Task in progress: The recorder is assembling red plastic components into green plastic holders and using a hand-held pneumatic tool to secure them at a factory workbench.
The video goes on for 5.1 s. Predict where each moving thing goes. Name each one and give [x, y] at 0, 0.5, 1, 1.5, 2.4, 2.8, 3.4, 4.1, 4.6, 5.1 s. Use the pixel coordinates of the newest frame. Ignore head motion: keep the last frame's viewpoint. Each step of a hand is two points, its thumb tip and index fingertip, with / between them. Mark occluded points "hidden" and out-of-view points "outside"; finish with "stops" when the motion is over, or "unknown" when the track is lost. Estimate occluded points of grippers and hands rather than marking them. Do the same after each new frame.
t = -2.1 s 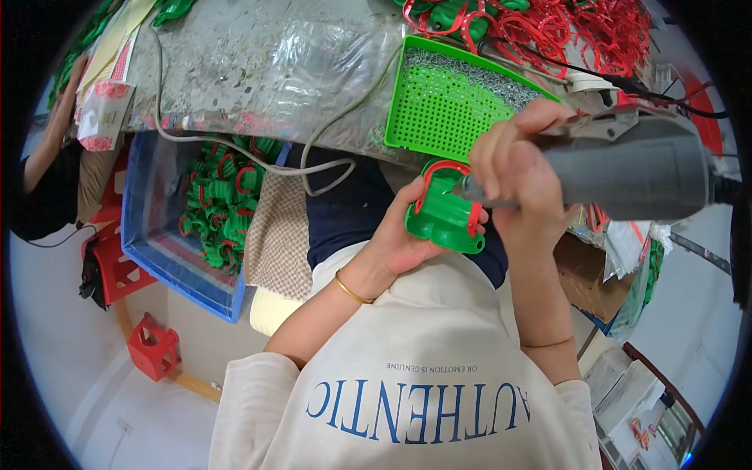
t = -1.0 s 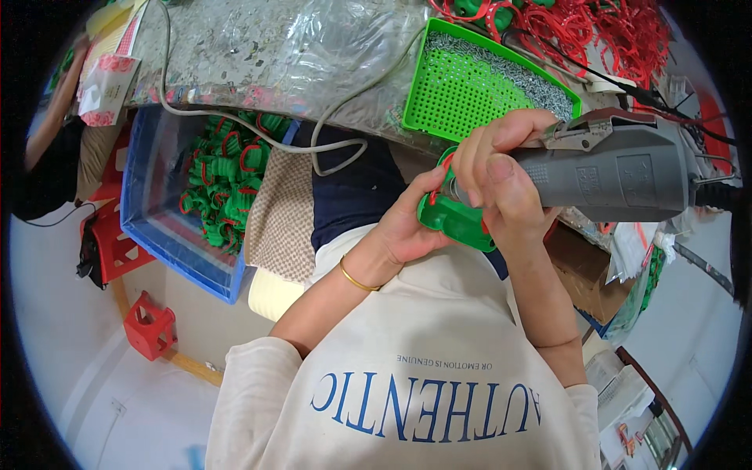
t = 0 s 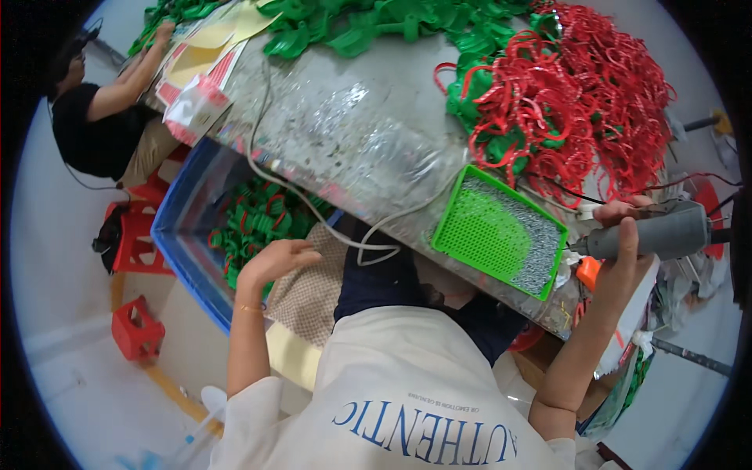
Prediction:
gray power screwdriver: [650, 235] [649, 167] stops
green plastic holder: hidden [476, 79] [476, 79] [476, 79] [371, 78] [337, 87] [472, 229] [482, 265] [476, 223] [472, 233]
red U-shaped plastic trim: hidden hidden hidden hidden [472, 126] [488, 144] [500, 225] [507, 252] [488, 213] [498, 230]
tangled bunch of red plastic trims: hidden [493, 98] [474, 108] [418, 134] stops
left hand: [316, 256]/[309, 243] [459, 114]/[455, 93] [413, 140]/[413, 134] [379, 187]/[377, 180] [364, 72]/[352, 66] [322, 91]/[309, 91] [456, 226]/[446, 211] [483, 229]/[506, 241] [466, 218]/[482, 203] [468, 244]/[471, 195]
right hand: [626, 220]/[631, 196] [637, 241]/[646, 217] [544, 253]/[551, 236] [495, 217]/[501, 199] [484, 138]/[486, 127] [502, 143]/[497, 136] [504, 206]/[498, 199] [507, 236]/[505, 223] [537, 227]/[535, 219] [516, 233]/[515, 230]

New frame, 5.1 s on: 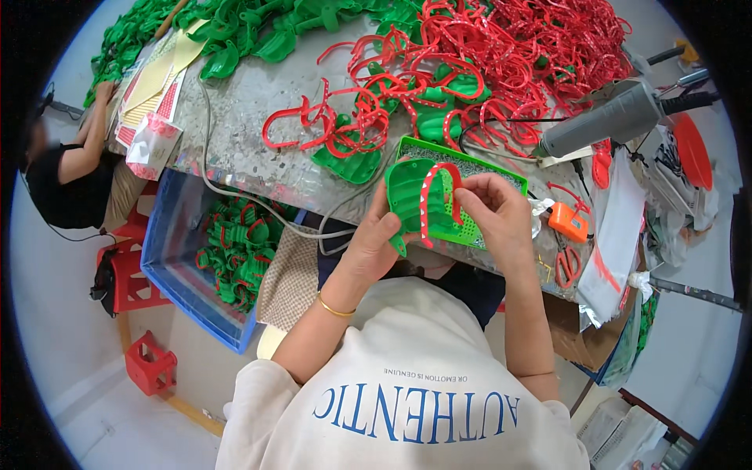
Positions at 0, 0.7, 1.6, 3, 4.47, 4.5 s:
gray power screwdriver: [599, 121] [599, 121] [599, 121] [537, 185] [558, 217] [558, 217]
green plastic holder: [416, 202] [424, 209] [427, 222] [440, 272] stops
red U-shaped plastic trim: [441, 194] [437, 199] [428, 202] [443, 256] stops
left hand: [397, 215]/[405, 165] [416, 229]/[414, 166] [406, 221]/[427, 191] [418, 257]/[460, 262] [414, 252]/[457, 253] [414, 253]/[458, 254]
right hand: [459, 193]/[460, 190] [454, 196]/[455, 194] [454, 211]/[461, 198] [495, 175]/[508, 164] [497, 204]/[508, 179] [496, 204]/[507, 179]

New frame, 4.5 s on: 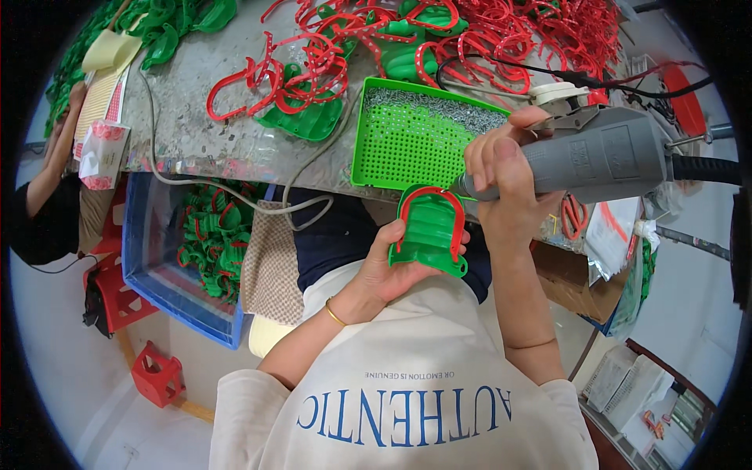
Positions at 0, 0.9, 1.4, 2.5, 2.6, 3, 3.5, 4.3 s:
gray power screwdriver: [576, 157] [622, 181] [534, 109] [594, 209] [593, 215] [595, 220] [658, 224] [529, 109]
green plastic holder: [429, 231] [428, 235] [428, 231] [421, 221] [420, 221] [423, 220] [426, 232] [419, 220]
red U-shaped plastic trim: [429, 211] [429, 214] [430, 208] [420, 198] [419, 198] [423, 196] [427, 210] [419, 197]
left hand: [397, 215]/[451, 211] [405, 220]/[460, 219] [392, 216]/[454, 213] [385, 209]/[442, 200] [385, 209]/[441, 198] [388, 209]/[440, 199] [393, 217]/[444, 210] [379, 201]/[443, 201]
right hand: [497, 141]/[508, 109] [550, 146]/[560, 100] [484, 100]/[497, 87] [518, 189]/[524, 150] [517, 194]/[523, 155] [509, 208]/[523, 167] [589, 214]/[596, 147] [479, 99]/[490, 86]

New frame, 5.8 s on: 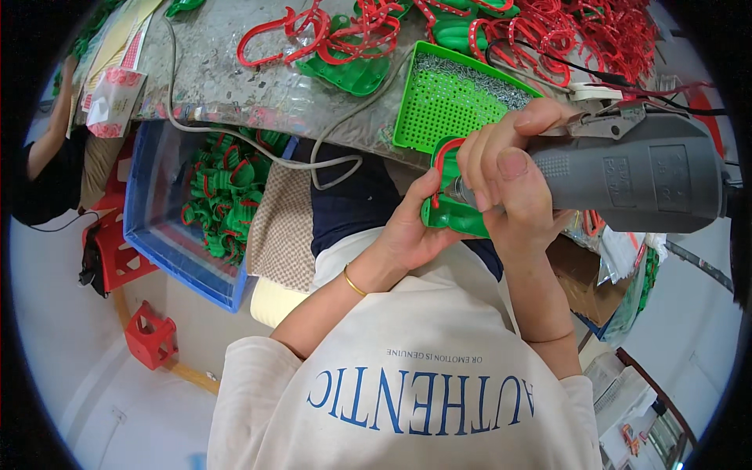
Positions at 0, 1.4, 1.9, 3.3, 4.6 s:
gray power screwdriver: [605, 172] [689, 100] hidden hidden hidden
green plastic holder: [347, 66] [347, 66] [347, 66] [350, 40] [323, 158]
left hand: [428, 165]/[472, 161] [287, 104]/[270, 79] [343, 59]/[336, 61] [311, 71]/[322, 66] [277, 140]/[331, 116]
right hand: [495, 148]/[516, 103] [637, 91]/[647, 66] [601, 130]/[613, 106] [391, 32]/[400, 23] [265, 81]/[268, 75]

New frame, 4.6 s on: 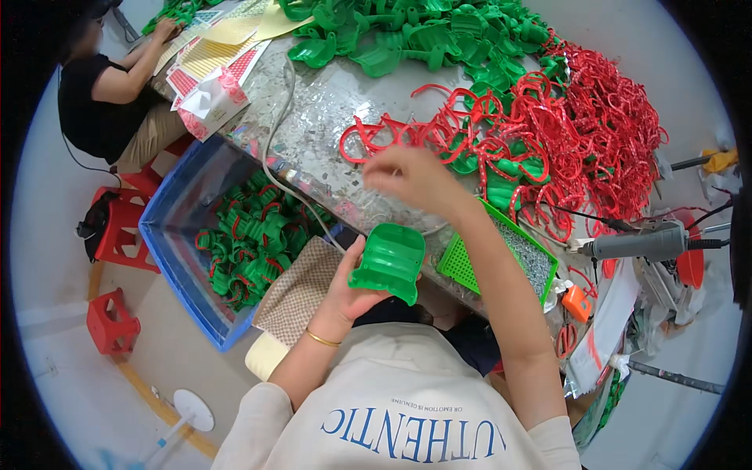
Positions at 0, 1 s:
green plastic holder: [389, 263] [414, 257]
left hand: [357, 234]/[400, 231] [380, 225]/[421, 230]
right hand: [372, 186]/[372, 181] [475, 222]/[468, 236]

